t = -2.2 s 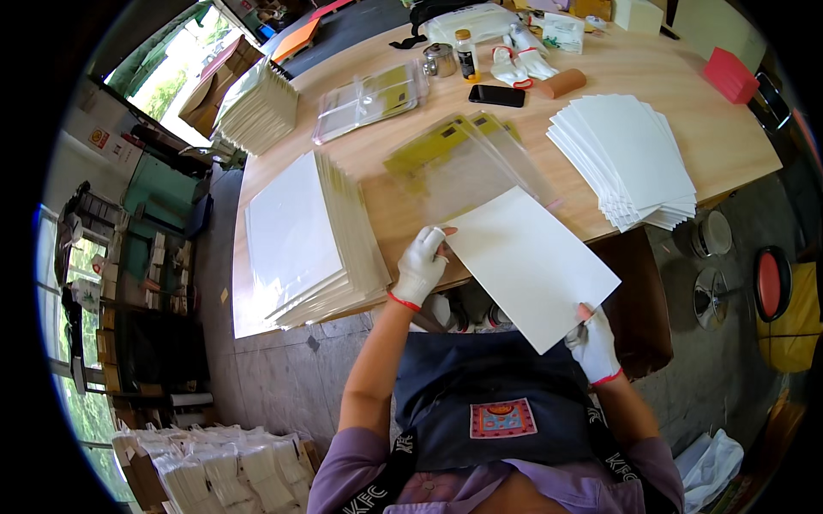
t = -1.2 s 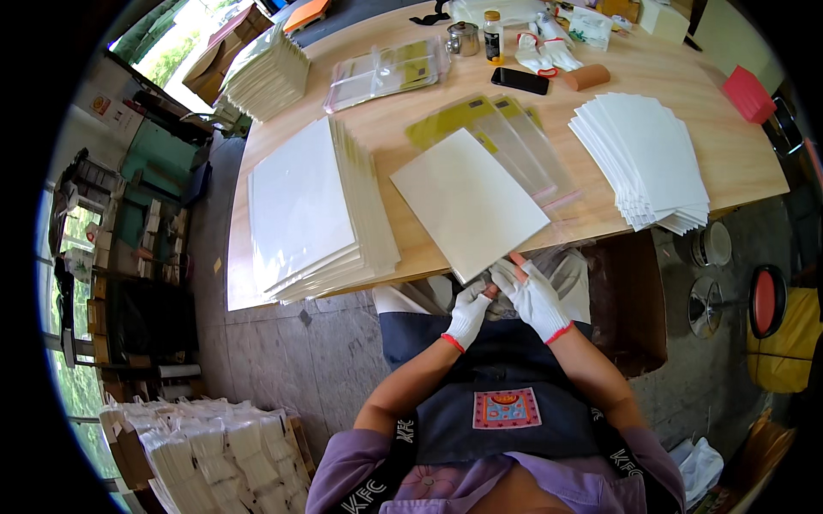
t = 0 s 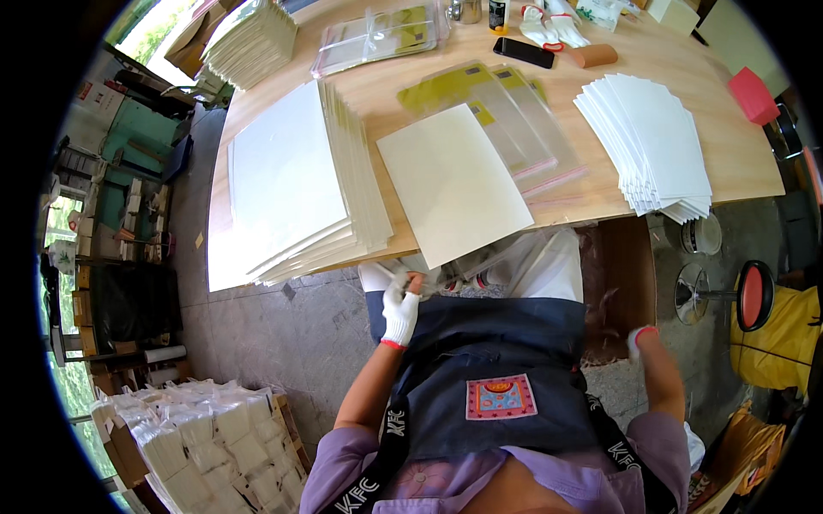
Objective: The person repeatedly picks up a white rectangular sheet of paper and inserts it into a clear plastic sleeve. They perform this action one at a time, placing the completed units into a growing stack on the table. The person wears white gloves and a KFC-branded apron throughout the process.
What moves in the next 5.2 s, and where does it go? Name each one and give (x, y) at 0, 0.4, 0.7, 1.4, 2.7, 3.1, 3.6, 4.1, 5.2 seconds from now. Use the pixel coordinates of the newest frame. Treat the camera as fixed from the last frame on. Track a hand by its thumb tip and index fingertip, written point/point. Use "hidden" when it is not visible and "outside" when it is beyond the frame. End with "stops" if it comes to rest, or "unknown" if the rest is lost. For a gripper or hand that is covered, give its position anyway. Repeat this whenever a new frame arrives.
white paper sheet: (454, 182) (457, 183) (447, 182) (309, 167) (289, 182) stops
clear plastic sleeve: (454, 185) (457, 185) (447, 182) (309, 167) (289, 182) stops
white paper sheet: (658, 137) (658, 137) (658, 137) (658, 137) (669, 144) (659, 163) (573, 245) (554, 240) (489, 178)
clear plastic sleeve: hidden hidden hidden (478, 130) (478, 130) (478, 130) (473, 130) (475, 129) (489, 181)
left hand: (423, 280)/(424, 277) (435, 269)/(430, 262) (416, 255)/(406, 248) (265, 257)/(258, 234) (465, 221)/(470, 201) (458, 213)/(465, 200) (463, 197)/(464, 190) (452, 200)/(461, 188) (493, 269)/(499, 263)
right hand: (625, 309)/(629, 312) (533, 247)/(533, 225) (523, 209)/(529, 202) (423, 194)/(419, 199) (665, 200)/(670, 199) (694, 214)/(683, 218) (653, 258)/(642, 245) (619, 276)/(608, 263) (530, 258)/(514, 255)

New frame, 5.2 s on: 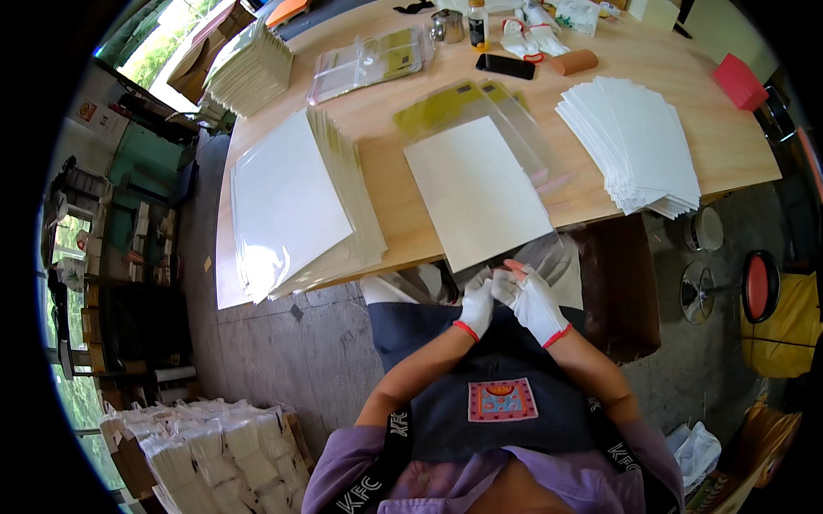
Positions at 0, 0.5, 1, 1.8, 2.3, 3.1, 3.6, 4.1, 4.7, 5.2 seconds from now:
white paper sheet: (477, 191) (474, 192) (475, 197) (464, 205) (276, 174) (291, 195) stops
clear plastic sleeve: (477, 194) (476, 194) (476, 200) (463, 205) (280, 173) (294, 195) (286, 196) stops
thin clear adhesive backing strip: hidden (469, 281) (630, 305) hidden hidden hidden hidden hidden hidden (558, 234)
left hand: (487, 279)/(493, 273) (448, 279)/(457, 282) (440, 286)/(441, 284) (430, 270)/(423, 255) (267, 278)/(245, 255) (298, 280)/(266, 255) (260, 280)/(238, 248) (254, 238)/(242, 226) (377, 310)/(366, 314) (386, 371)/(388, 368)
right hand: (521, 265)/(506, 263) (462, 283)/(467, 275) (643, 295)/(649, 296) (541, 240)/(543, 249) (392, 200)/(397, 207) (318, 104)/(321, 98) (363, 80)/(365, 79) (356, 125)/(371, 112) (549, 276)/(564, 251) (574, 233)/(572, 230)

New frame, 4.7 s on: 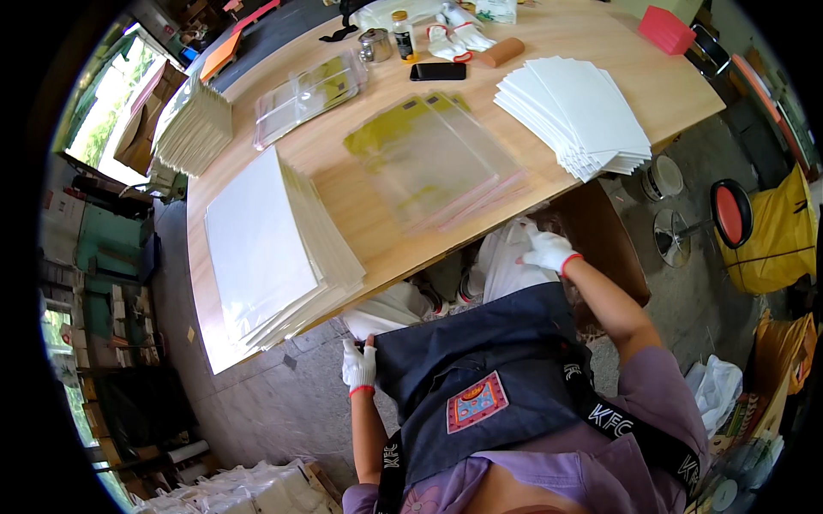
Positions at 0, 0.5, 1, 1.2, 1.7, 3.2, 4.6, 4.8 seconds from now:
thin clear adhesive backing strip: hidden (521, 217) (534, 220) (539, 221) (551, 224) hidden hidden hidden
left hand: (368, 338)/(359, 345) (395, 394)/(395, 391) (495, 271)/(484, 265) (503, 270)/(487, 264) (492, 293)/(483, 291) (475, 303)/(471, 305) (460, 305)/(459, 302) (467, 305)/(462, 303)
right hand: (524, 259)/(532, 232) (537, 212)/(533, 210) (566, 273)/(564, 267) (544, 263)/(542, 251) (562, 252)/(556, 249) (561, 300)/(559, 302) (582, 303)/(577, 300) (617, 241)/(612, 237)

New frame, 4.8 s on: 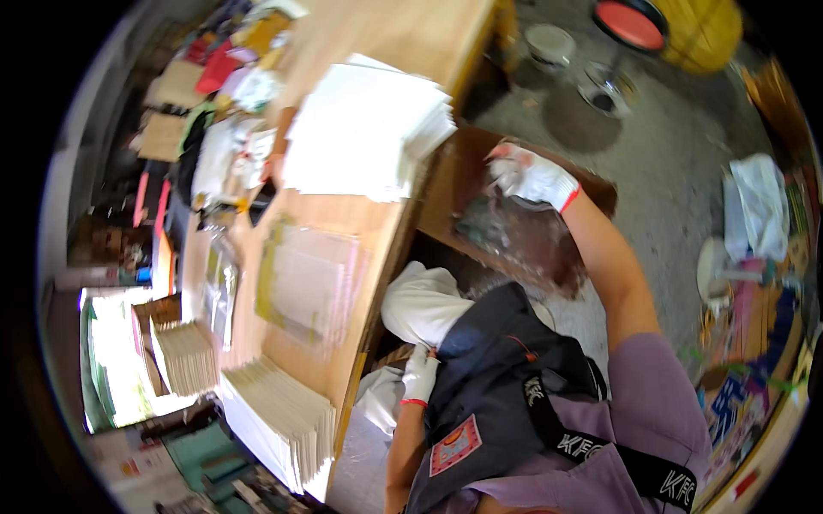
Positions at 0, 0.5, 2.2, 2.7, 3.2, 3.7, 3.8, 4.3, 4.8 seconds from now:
thin clear adhesive backing strip: hidden (499, 219) (477, 227) hidden hidden hidden hidden (541, 225) (521, 232)
left hand: (433, 353)/(431, 351) (465, 359)/(462, 354) (329, 342)/(322, 330) (326, 341)/(320, 331) (312, 349)/(302, 336) (515, 261)/(502, 222) (529, 250)/(516, 212) (544, 238)/(545, 235) (461, 239)/(451, 206)
right hand: (510, 195)/(505, 192) (418, 183)/(429, 175) (487, 159)/(464, 176) (540, 231)/(535, 238) (593, 245)/(588, 228) (559, 149)/(521, 171) (567, 138)/(512, 165) (640, 135)/(591, 170) (528, 153)/(524, 168)

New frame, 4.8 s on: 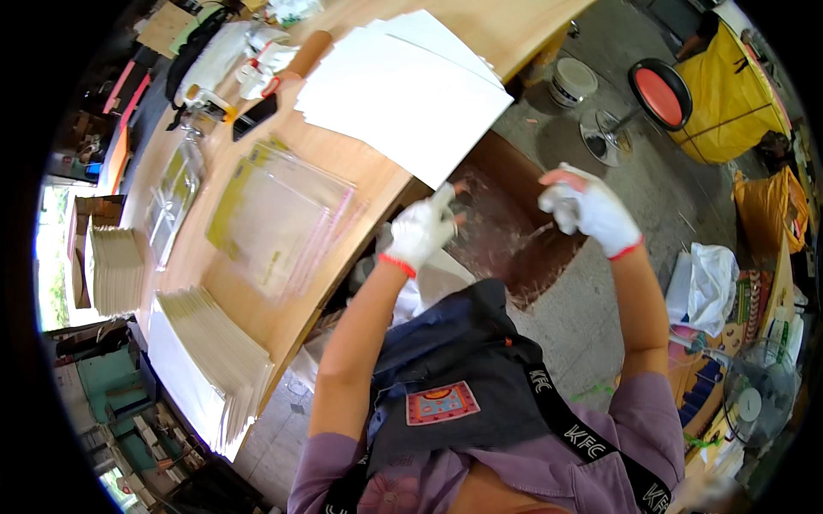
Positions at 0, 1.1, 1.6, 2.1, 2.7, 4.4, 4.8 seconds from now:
white paper sheet: (424, 105) (377, 271) (361, 246) (338, 278) (333, 304) (294, 256) (283, 268)
clear plastic sleeve: (270, 224) (255, 232) (239, 244) (268, 238) (271, 260) (291, 262) (282, 272)
left hand: (458, 224)/(458, 191) (281, 280)/(275, 269) (274, 286)/(268, 268) (322, 268)/(322, 257) (327, 295)/(333, 278) (327, 340)/(329, 338) (331, 339)/(324, 334)
right hand: (567, 175)/(551, 185) (449, 226)/(435, 220) (439, 239)/(428, 232) (417, 280)/(411, 280) (408, 306)/(405, 301) (526, 219)/(528, 210) (383, 258)/(376, 246)

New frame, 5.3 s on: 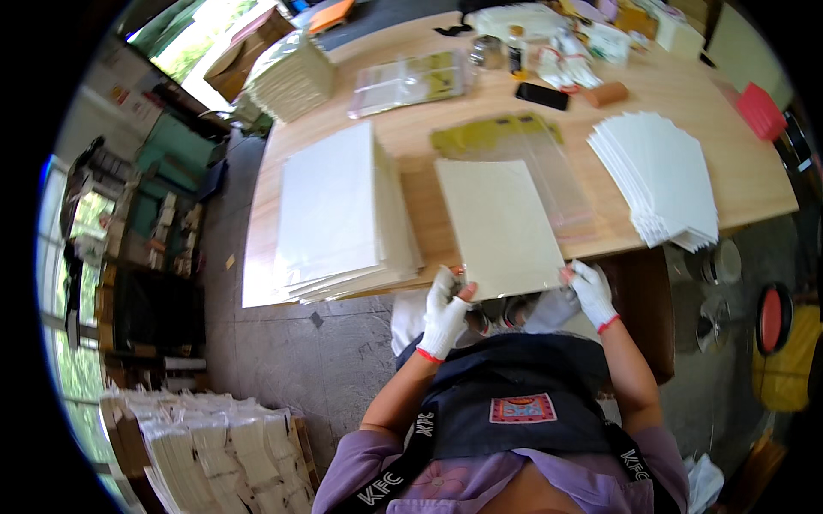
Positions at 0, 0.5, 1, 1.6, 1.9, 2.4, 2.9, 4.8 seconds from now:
white paper sheet: (500, 227) (326, 209) (329, 203) stops
clear plastic sleeve: (500, 227) (326, 209) (329, 203) stops
white paper sheet: (669, 173) (669, 173) (669, 173) (683, 178) (685, 165) (568, 280) (565, 256) (499, 220)
clear plastic sleeve: hidden (504, 174) (504, 174) (504, 174) (504, 174) (495, 172) (493, 168) (503, 223)
left hand: (468, 286)/(460, 272) (287, 273)/(280, 255) (280, 315)/(272, 300) (461, 289)/(467, 275) (489, 237)/(492, 220) (465, 224)/(472, 210) (473, 227)/(486, 212) (462, 303)/(463, 299)
right hand: (564, 268)/(563, 277) (386, 226)/(406, 220) (547, 215)/(548, 204) (709, 225)/(704, 228) (701, 203)/(699, 203) (628, 295)/(617, 287) (616, 296)/(606, 285) (658, 332)/(659, 332)

